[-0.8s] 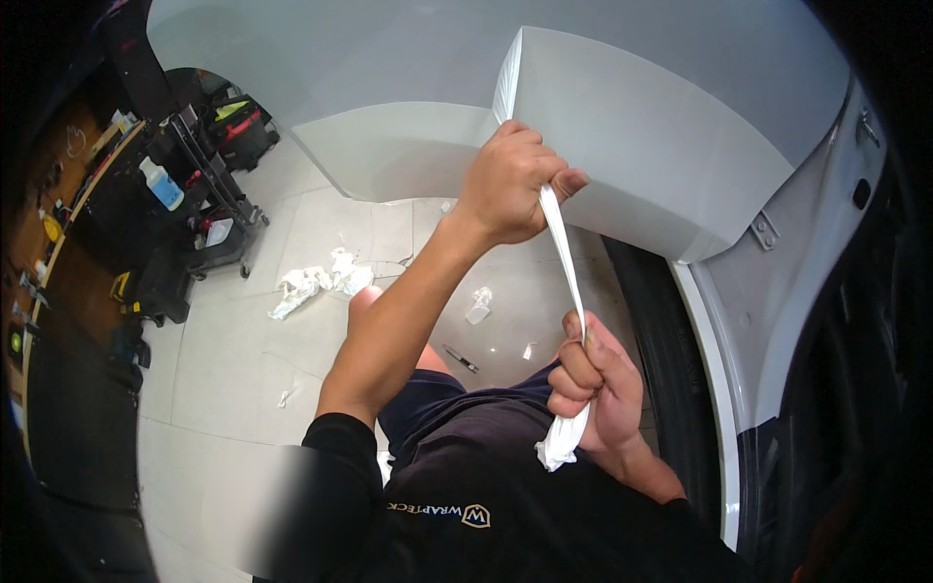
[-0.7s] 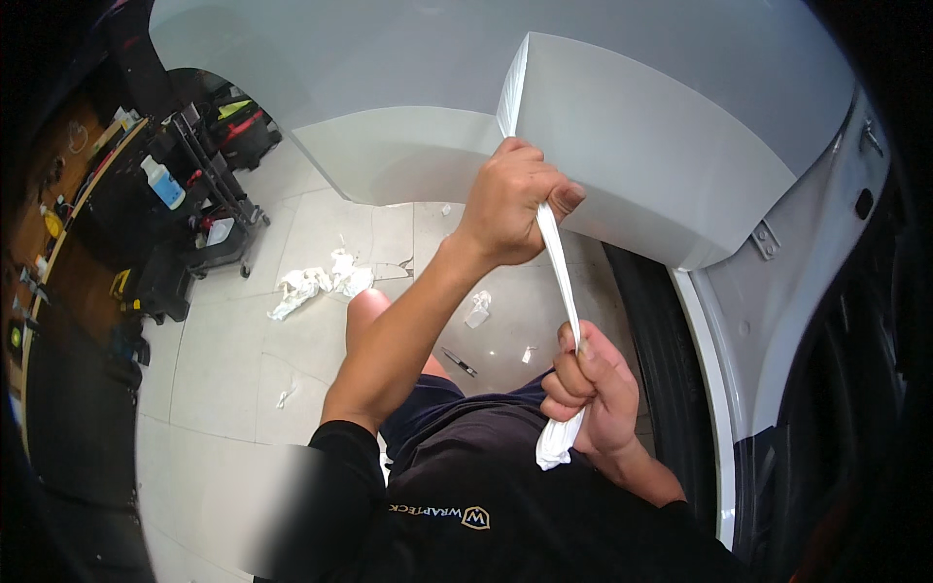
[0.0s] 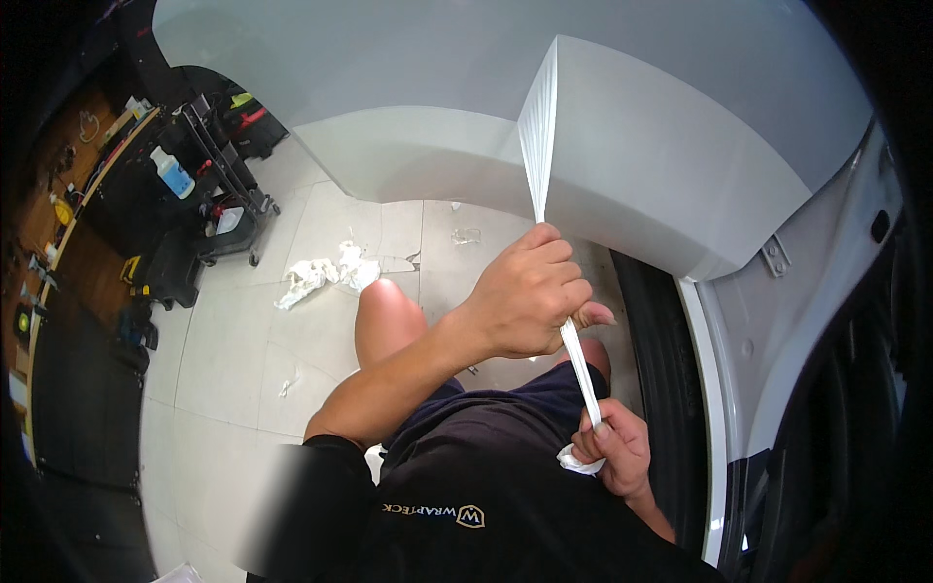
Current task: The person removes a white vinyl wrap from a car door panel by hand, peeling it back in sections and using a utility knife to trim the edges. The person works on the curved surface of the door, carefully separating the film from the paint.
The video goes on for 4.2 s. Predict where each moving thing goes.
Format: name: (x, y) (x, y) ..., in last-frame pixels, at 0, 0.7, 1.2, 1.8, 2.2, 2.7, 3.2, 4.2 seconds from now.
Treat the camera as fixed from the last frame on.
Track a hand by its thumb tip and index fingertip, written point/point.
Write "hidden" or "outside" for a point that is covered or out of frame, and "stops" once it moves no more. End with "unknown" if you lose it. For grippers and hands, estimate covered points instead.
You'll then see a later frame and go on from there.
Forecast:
white vinyl wrap strip: (551, 270) (583, 303) (583, 261) (631, 295) (680, 296) (697, 287) (700, 285) (639, 239)
left hand: (596, 322)/(556, 309) (614, 369)/(590, 348) (559, 206)/(563, 170) (576, 186)/(565, 170) (601, 172)/(590, 165) (600, 173)/(593, 167) (627, 201)/(619, 207) (665, 254)/(670, 238)
right hand: (601, 430)/(579, 427) (609, 472)/(591, 464) (596, 452)/(579, 443) (671, 450)/(650, 442) (726, 418)/(706, 410) (748, 401)/(734, 406) (750, 413)/(733, 419) (555, 153)/(554, 154)

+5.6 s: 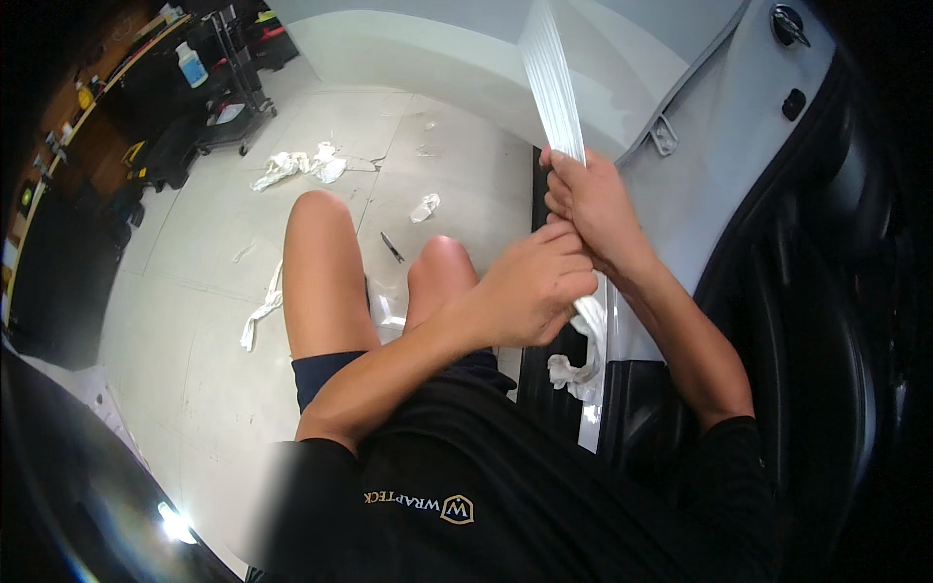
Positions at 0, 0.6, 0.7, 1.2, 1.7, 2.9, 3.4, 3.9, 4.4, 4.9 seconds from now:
white vinyl wrap strip: (574, 197) (594, 194) (596, 190) (600, 145) (585, 129) (578, 145) (572, 159) (561, 159) (564, 128) (575, 155)
left hand: (566, 317)/(574, 308) (584, 344)/(591, 335) (580, 348)/(590, 335) (545, 130)/(587, 75) (561, 68)/(561, 58) (575, 128)/(560, 117) (576, 153)/(557, 140) (574, 171)/(555, 154) (572, 226)/(537, 201) (539, 272)/(542, 245)
right hand: (555, 160)/(546, 169) (578, 181)/(565, 191) (580, 184)/(567, 195) (599, 167)/(582, 183) (595, 180)/(574, 198) (558, 247)/(558, 242) (585, 223)/(591, 187) (577, 96)/(577, 74) (583, 131)/(601, 123) (589, 162)/(612, 146)

